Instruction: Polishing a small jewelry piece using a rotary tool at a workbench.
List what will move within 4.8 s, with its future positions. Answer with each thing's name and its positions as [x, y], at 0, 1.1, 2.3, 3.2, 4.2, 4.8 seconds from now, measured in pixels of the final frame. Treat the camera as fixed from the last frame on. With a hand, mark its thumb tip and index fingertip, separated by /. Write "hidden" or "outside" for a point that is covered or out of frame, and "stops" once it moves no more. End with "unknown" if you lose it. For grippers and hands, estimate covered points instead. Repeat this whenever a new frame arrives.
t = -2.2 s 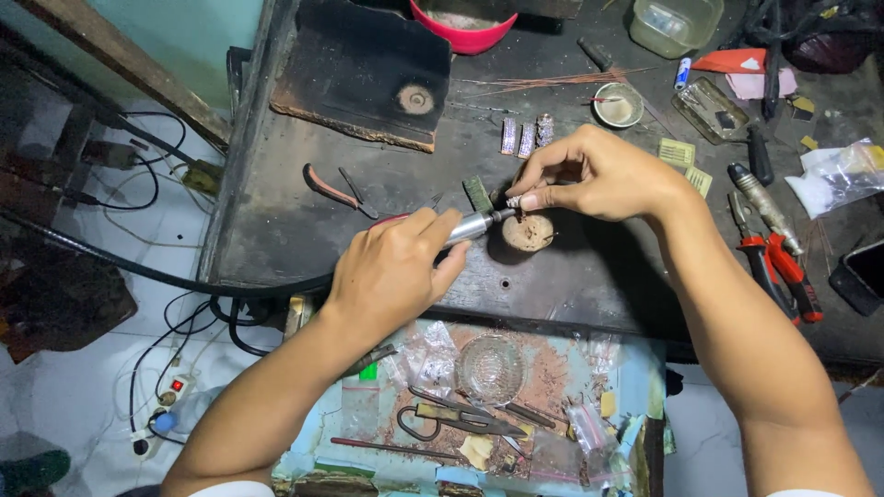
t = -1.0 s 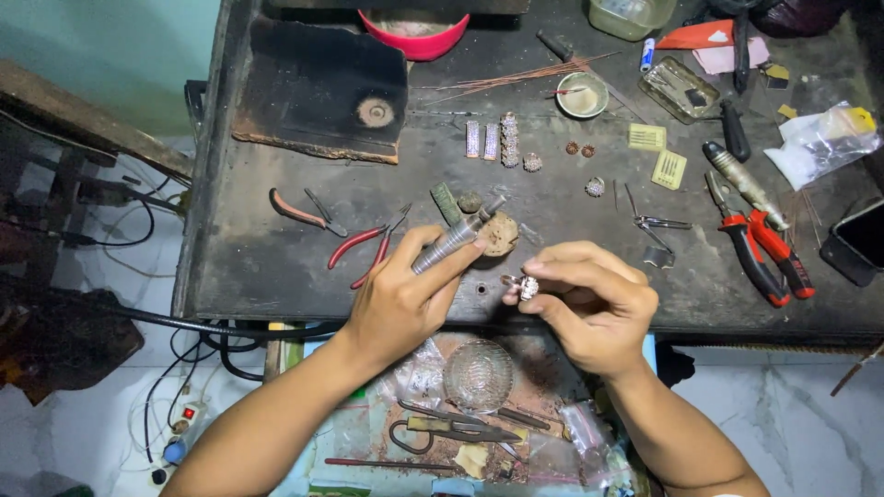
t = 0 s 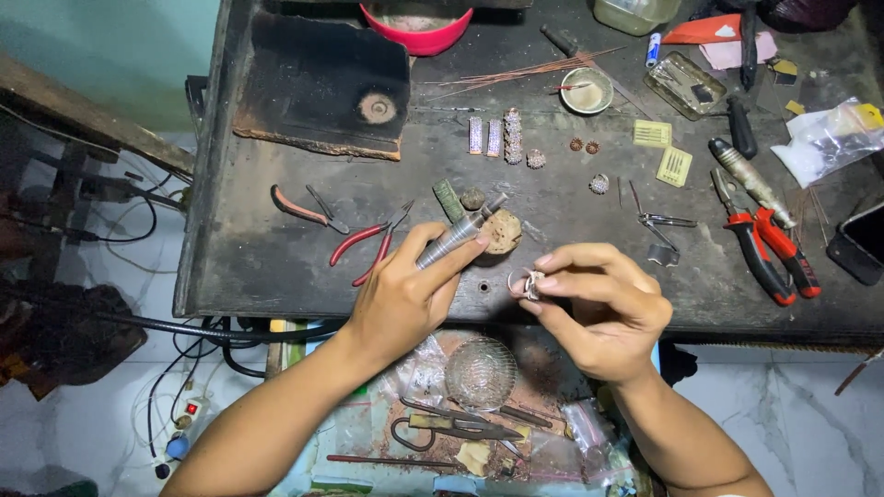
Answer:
silver rotary tool handpiece: [452, 239] [452, 239] [447, 283] [460, 282] stops
ornate metal ring: [528, 284] [520, 295] [504, 255] stops
left hand: [456, 261]/[480, 249] [453, 265]/[480, 250] [438, 307]/[430, 298] [451, 308]/[447, 277] stops
right hand: [523, 300]/[539, 285] [516, 307]/[545, 302] [500, 267]/[521, 262] [498, 259]/[516, 260] stops

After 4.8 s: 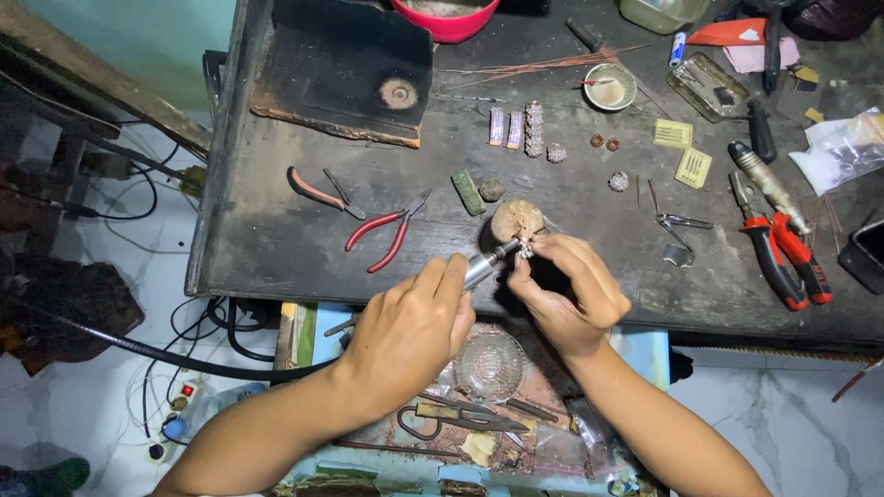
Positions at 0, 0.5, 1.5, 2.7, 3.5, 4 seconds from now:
silver rotary tool handpiece: [477, 269] [475, 268] [476, 267] [473, 235] [471, 268] [472, 271]
ornate metal ring: [524, 244] [524, 244] [521, 244] [541, 254] [524, 247] [525, 247]
left hand: [464, 299]/[464, 263] [463, 296]/[463, 260] [467, 295]/[463, 259] [473, 257]/[471, 223] [464, 288]/[463, 254] [463, 285]/[464, 257]
right hand: [518, 250]/[536, 252] [519, 248]/[537, 250] [522, 248]/[536, 248] [531, 264]/[558, 254] [526, 254]/[540, 242] [527, 254]/[543, 243]

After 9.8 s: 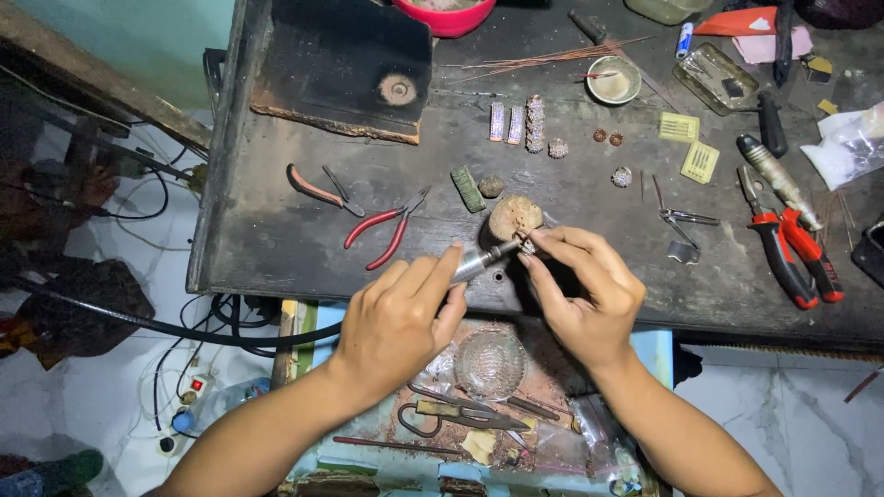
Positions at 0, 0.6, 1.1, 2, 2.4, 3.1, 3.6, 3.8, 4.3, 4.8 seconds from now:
silver rotary tool handpiece: [470, 265] [469, 264] [465, 259] [439, 237] [444, 237] [448, 235] [445, 235] [446, 235] [448, 238] [455, 246]
ornate metal ring: [526, 242] [524, 245] [525, 242] [544, 196] [505, 209] stops
left hand: [455, 284]/[458, 252] [457, 285]/[457, 252] [454, 278]/[455, 247] [432, 257]/[432, 226] [436, 257]/[437, 232] [438, 254]/[439, 231] [436, 253]/[436, 232] [437, 255]/[435, 231] [440, 256]/[439, 235] [446, 262]/[446, 240]
right hand: [529, 251]/[534, 240] [526, 254]/[530, 248] [527, 251]/[536, 246] [545, 203]/[551, 187] [512, 208]/[509, 199] [509, 205]/[506, 195] [506, 206]/[501, 194] [505, 207]/[499, 193] [508, 208]/[499, 198] [508, 213]/[501, 201]

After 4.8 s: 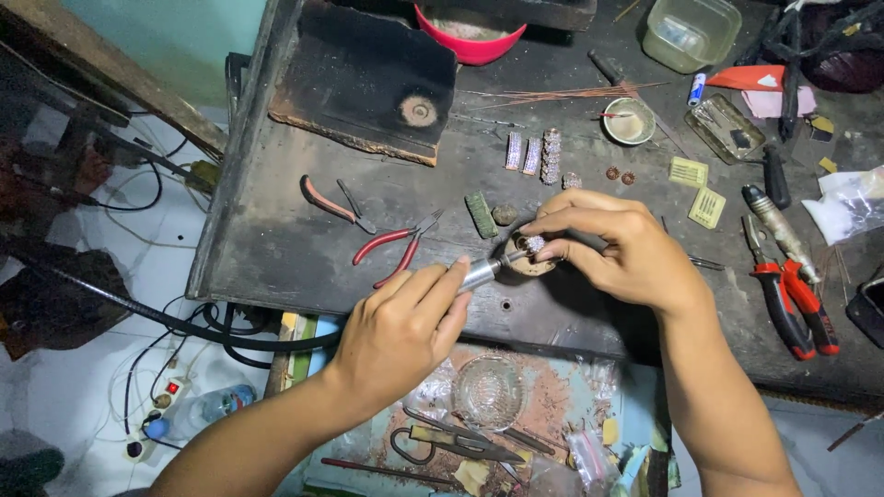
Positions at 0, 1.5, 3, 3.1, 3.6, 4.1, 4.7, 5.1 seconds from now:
left hand: [467, 290]/[468, 268] [465, 291]/[471, 267] [456, 287]/[460, 265] [449, 286]/[455, 265] [460, 289]/[467, 268] stops

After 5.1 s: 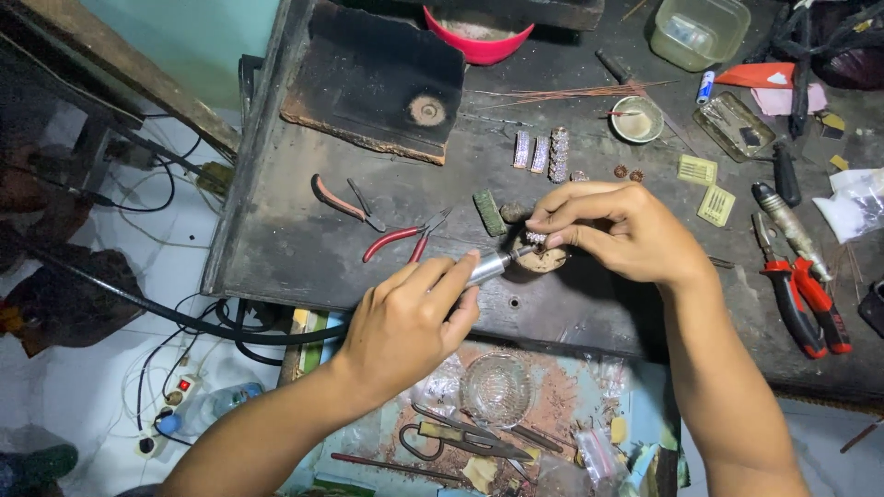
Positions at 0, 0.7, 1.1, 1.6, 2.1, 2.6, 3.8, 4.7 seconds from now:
right hand: [540, 241]/[538, 238] [542, 245]/[550, 250] [545, 244]/[553, 248] [546, 241]/[558, 246] [550, 241]/[564, 250] [545, 241]/[559, 249] [545, 231]/[545, 221] [540, 228]/[532, 222]

